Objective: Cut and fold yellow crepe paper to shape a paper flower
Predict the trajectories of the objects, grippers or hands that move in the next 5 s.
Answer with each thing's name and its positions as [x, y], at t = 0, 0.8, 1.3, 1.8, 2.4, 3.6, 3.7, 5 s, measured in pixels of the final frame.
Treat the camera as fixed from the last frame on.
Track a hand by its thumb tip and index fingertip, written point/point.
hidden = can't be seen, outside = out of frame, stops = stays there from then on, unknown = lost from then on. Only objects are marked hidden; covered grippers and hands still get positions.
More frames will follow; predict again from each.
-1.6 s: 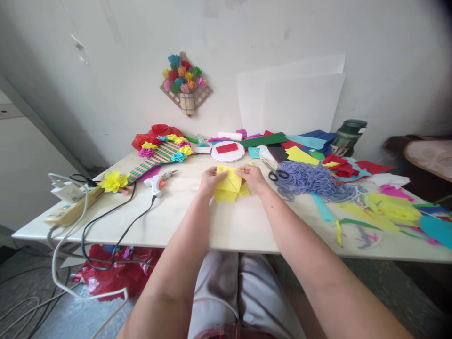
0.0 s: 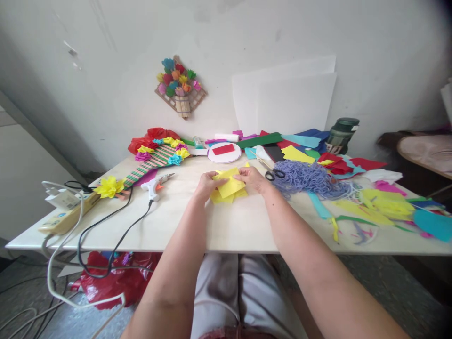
yellow crepe paper square: [229, 183] [227, 180] [223, 176] stops
left hand: [228, 181]/[224, 179] [225, 180]/[223, 179] [223, 178]/[223, 175] [221, 176]/[222, 172] [221, 176]/[223, 172] [221, 173]/[225, 172] stops
right hand: [234, 178]/[235, 178] [233, 180]/[235, 180] [234, 172]/[232, 168] [237, 174]/[232, 167] [233, 179]/[224, 176] [223, 181]/[228, 184] [223, 181]/[229, 184] [232, 170]/[233, 167]

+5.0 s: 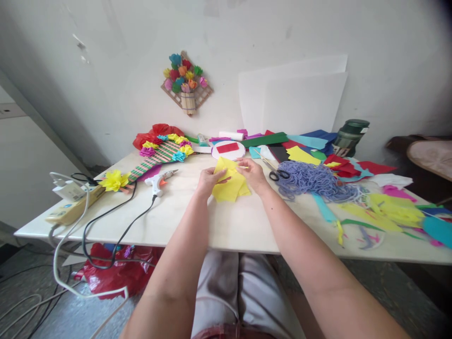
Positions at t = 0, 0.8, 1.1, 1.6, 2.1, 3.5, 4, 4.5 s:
right hand: [237, 168]/[238, 166] [236, 171]/[236, 168] [234, 175]/[236, 169] [236, 171]/[238, 170] [234, 178]/[237, 176] [237, 172]/[239, 172] [234, 176]/[237, 176] [237, 170]/[236, 176]

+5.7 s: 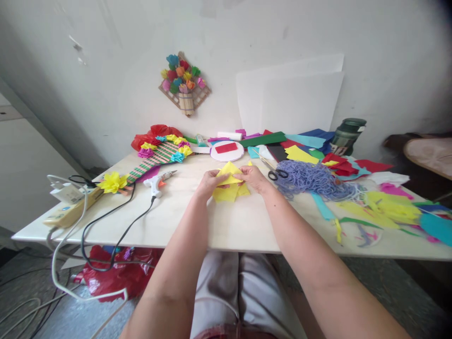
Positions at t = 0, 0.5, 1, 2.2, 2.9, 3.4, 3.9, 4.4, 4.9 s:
right hand: [233, 176]/[235, 177] [234, 173]/[234, 177] [233, 176]/[232, 174] [241, 173]/[234, 174] [233, 176]/[232, 171] [238, 168]/[239, 174] [238, 166]/[238, 174] [235, 174]/[235, 175] [234, 179]/[237, 178]

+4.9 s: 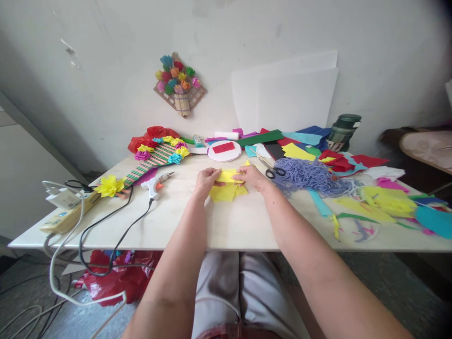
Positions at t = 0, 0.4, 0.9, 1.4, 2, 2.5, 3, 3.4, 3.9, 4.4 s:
left hand: [223, 169]/[221, 174] [228, 178]/[226, 177] [228, 177]/[225, 176] [228, 179]/[225, 178] [232, 180]/[228, 178] [229, 178]/[226, 178] [229, 177]/[227, 176] [227, 177]/[225, 176] [226, 178]/[227, 174] [223, 177]/[226, 172]

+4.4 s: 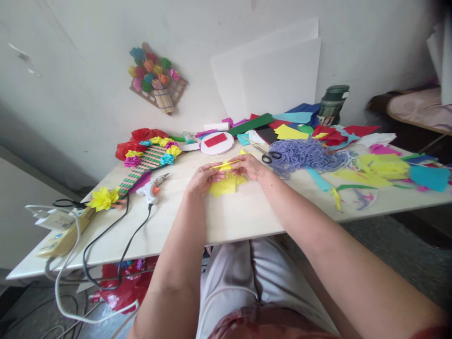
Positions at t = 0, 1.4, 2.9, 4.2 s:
right hand: [232, 167]/[228, 163] [230, 165]/[230, 164] [228, 158]/[225, 159] [225, 165]/[229, 171]

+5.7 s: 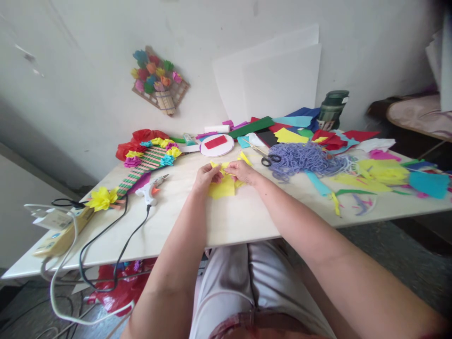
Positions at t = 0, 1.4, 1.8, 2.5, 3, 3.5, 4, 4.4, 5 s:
left hand: [221, 166]/[220, 172] [222, 169]/[220, 173] [218, 166]/[214, 171] [215, 163]/[213, 171] [217, 166]/[215, 174] [219, 167]/[215, 176] [220, 168]/[217, 175] [212, 163]/[209, 170] [208, 160]/[210, 164]

